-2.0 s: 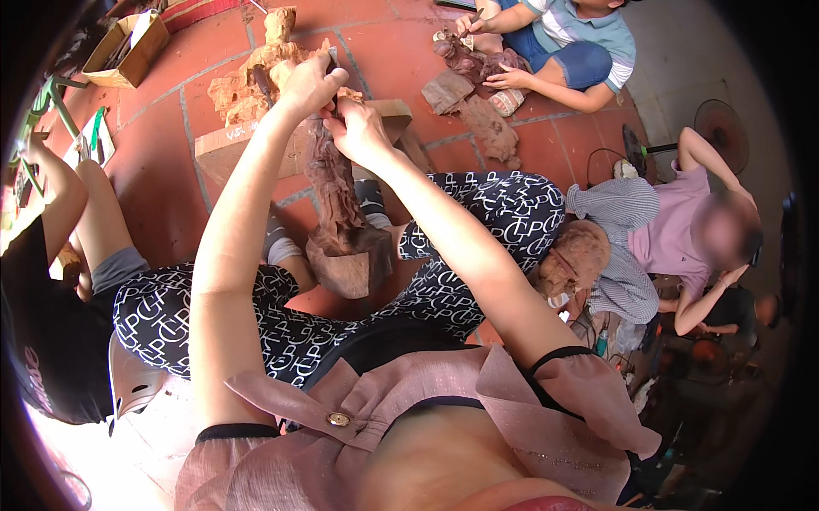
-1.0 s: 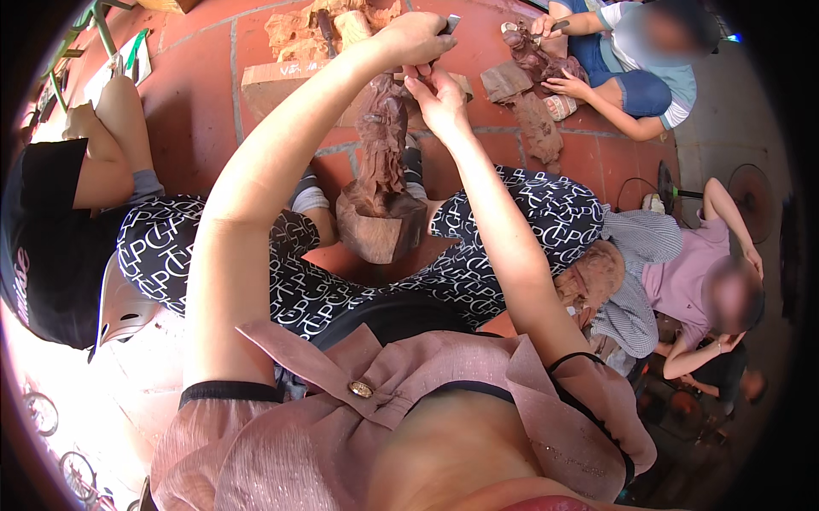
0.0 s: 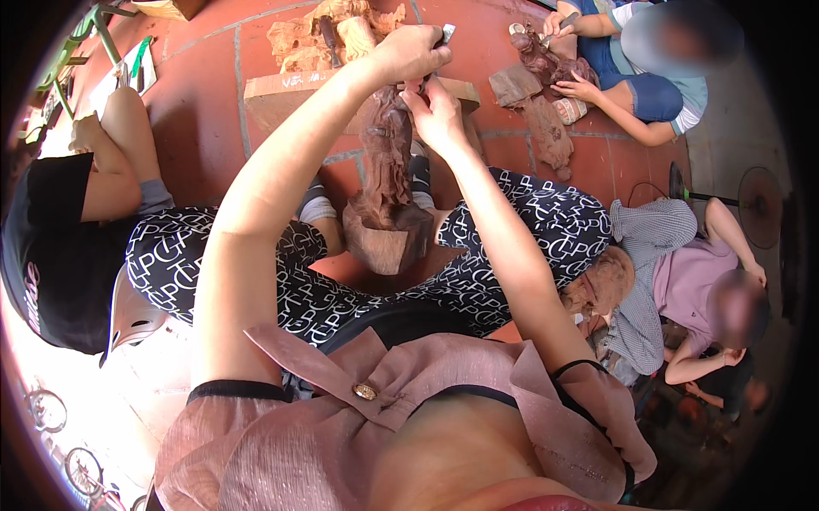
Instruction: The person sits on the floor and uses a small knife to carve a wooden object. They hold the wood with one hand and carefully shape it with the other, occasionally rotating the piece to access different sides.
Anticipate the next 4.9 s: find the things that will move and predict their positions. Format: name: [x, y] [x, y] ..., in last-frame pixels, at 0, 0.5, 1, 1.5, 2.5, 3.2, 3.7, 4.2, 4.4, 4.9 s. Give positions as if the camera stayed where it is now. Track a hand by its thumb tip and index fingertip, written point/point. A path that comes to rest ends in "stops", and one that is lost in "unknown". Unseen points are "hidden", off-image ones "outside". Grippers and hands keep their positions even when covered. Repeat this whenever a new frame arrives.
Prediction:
dark brown wooden statue: [386, 181] [384, 175] [392, 181] [387, 180] [393, 174] [392, 145] [389, 157] [394, 161] stops
flat metal carving knife: [439, 49] [479, 62] [428, 58] [426, 44] [423, 63] [427, 58] [460, 40] [429, 63] stops
left hand: [447, 49]/[434, 45] [336, 39]/[330, 45] [425, 46]/[420, 43] [421, 51]/[439, 38] [379, 118]/[354, 112] [418, 146]/[361, 118] stops
right hand: [405, 91]/[416, 88] [436, 81]/[442, 82] [396, 84]/[401, 67] [394, 78]/[404, 41] [398, 77]/[402, 71] [397, 77]/[406, 72] [418, 48]/[428, 46] [399, 84]/[402, 74] stops

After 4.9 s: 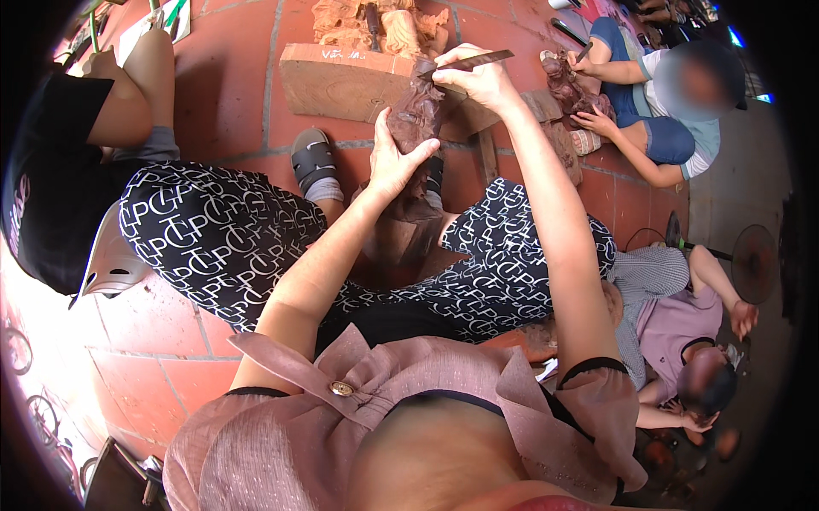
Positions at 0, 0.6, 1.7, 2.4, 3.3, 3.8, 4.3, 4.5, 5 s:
dark brown wooden statue: [411, 160] [410, 162] [403, 177] [401, 171] [402, 169] [406, 170] [402, 166] [404, 168] [397, 172]
flat metal carving knife: [468, 63] [460, 67] [420, 76] [427, 59] [426, 67] [429, 67] [432, 58] [430, 58] [414, 54]
right hand: [437, 79]/[440, 71] [432, 78]/[435, 68] [408, 85]/[417, 76] [407, 80]/[414, 72] [415, 72]/[425, 70] [416, 74]/[427, 71] [409, 77]/[419, 71] [409, 76]/[423, 71] [398, 73]/[418, 62]

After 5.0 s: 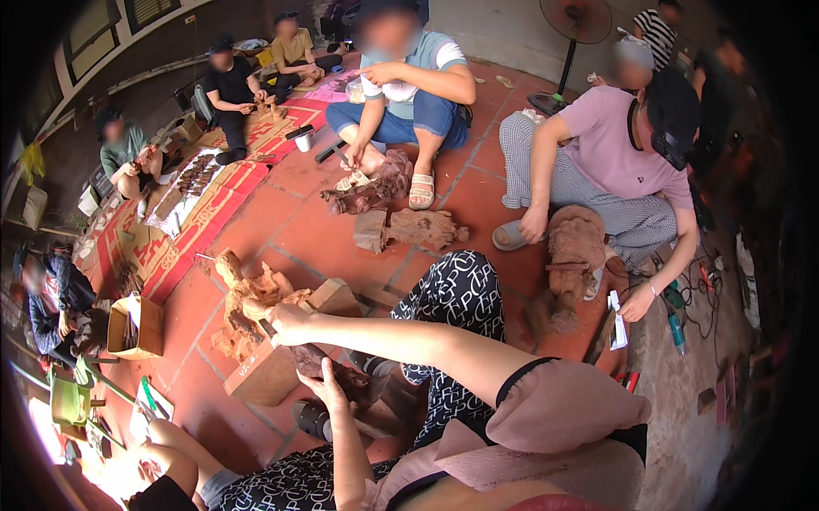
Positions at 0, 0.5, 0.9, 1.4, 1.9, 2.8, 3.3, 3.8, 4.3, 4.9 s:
flat metal carving knife: [269, 330] [270, 331] [269, 327] [270, 330] [278, 345] [297, 301] [287, 306] [287, 309] [286, 311] [288, 301]
left hand: [325, 360]/[299, 363] [325, 359]/[302, 360] [327, 359]/[301, 362] [327, 360]/[302, 361] [323, 358]/[298, 358] [353, 356]/[308, 363] stops
right hand: [275, 347]/[275, 329] [277, 344]/[268, 319] [274, 343]/[277, 326] [275, 347]/[279, 332] [286, 355]/[290, 340] [282, 320]/[289, 321] [288, 330]/[285, 323] [290, 331]/[287, 324] [290, 335]/[285, 329] [289, 325]/[286, 322]

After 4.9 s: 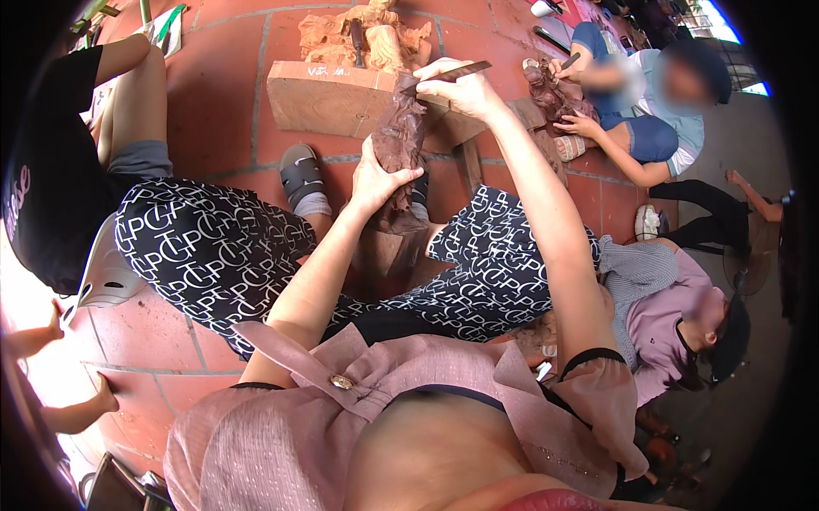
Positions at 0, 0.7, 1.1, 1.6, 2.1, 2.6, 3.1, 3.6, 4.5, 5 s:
dark brown wooden statue: [397, 176] [396, 174] [387, 181] [385, 174] [393, 179] [382, 175] [383, 186] [380, 186] [382, 179] [394, 185]
flat metal carving knife: [450, 75] [443, 71] [409, 80] [419, 78] [423, 76] [429, 84] [460, 109] [445, 96] [460, 108] [477, 95]
left hand: [418, 173]/[373, 137] [418, 172]/[373, 133] [405, 169]/[367, 135] [404, 171]/[369, 134] [407, 167]/[379, 132] [394, 160]/[360, 128] [372, 97]/[338, 86] [374, 81]/[379, 83] [381, 90]/[373, 94] [374, 56]/[367, 58]
right hand: [422, 91]/[420, 85] [415, 91]/[419, 84] [390, 101]/[396, 94] [391, 98]/[403, 95] [396, 95]/[408, 89] [404, 89]/[412, 91] [437, 97]/[439, 105] [438, 91]/[438, 96] [445, 101]/[443, 104] [461, 91]/[462, 87]

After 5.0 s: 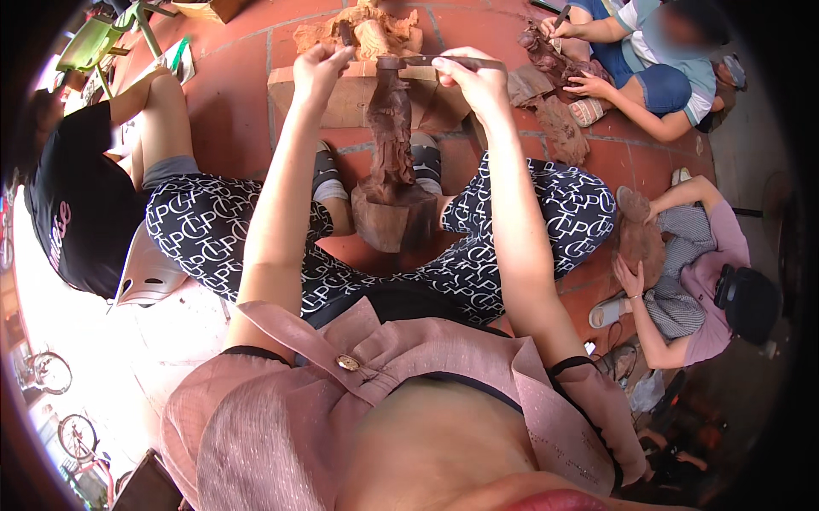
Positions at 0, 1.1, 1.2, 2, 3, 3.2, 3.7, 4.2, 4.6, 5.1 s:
flat metal carving knife: [454, 63] [424, 39] [425, 40] [422, 38] [424, 44] [429, 37] [470, 56] [428, 51] [416, 60] [409, 50]
left hand: [355, 49]/[351, 52] [419, 38]/[417, 32] [418, 40]/[417, 33] [412, 38]/[416, 30] [411, 41]/[415, 35] [400, 32]/[394, 31] [393, 86]/[383, 95] [433, 48]/[425, 43] [421, 60]/[415, 54] [410, 54]/[409, 49]
right hand: [437, 62]/[439, 58] [403, 65]/[409, 50] [402, 67]/[408, 51] [401, 61]/[408, 55] [402, 70]/[409, 61] [417, 44]/[418, 44] [468, 53]/[468, 46] [420, 76]/[420, 67] [408, 94]/[407, 82] [401, 83]/[400, 68]

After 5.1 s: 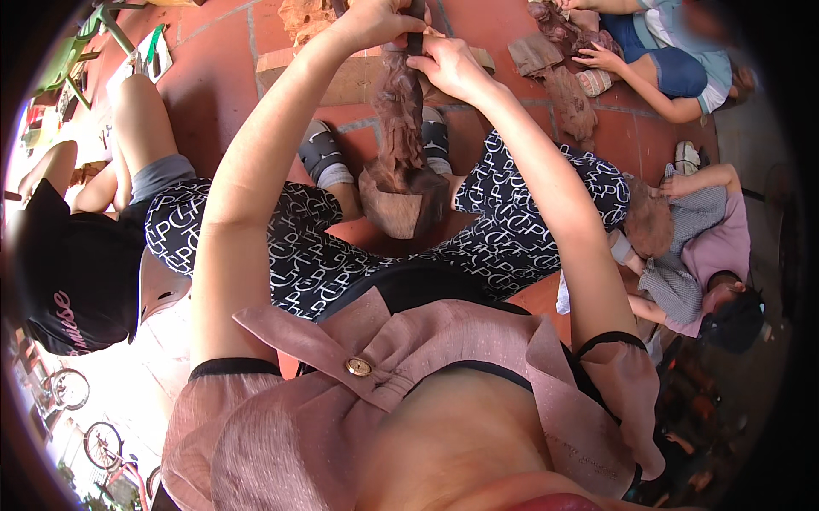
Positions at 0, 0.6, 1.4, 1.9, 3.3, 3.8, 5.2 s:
flat metal carving knife: [416, 26] [412, 26] [425, 32] [435, 37] [428, 35] [435, 37] [432, 11]
left hand: [417, 30]/[416, 24] [415, 28]/[409, 23] [427, 33]/[419, 25] [433, 38]/[417, 27] [438, 40]/[420, 28] [437, 40]/[413, 18] [437, 21]/[424, 19]
right hand: [408, 61]/[405, 45] [409, 62]/[403, 47] [418, 70]/[411, 53] [420, 71]/[412, 56] [414, 68]/[415, 53] [412, 76]/[423, 69] [414, 59]/[417, 45]

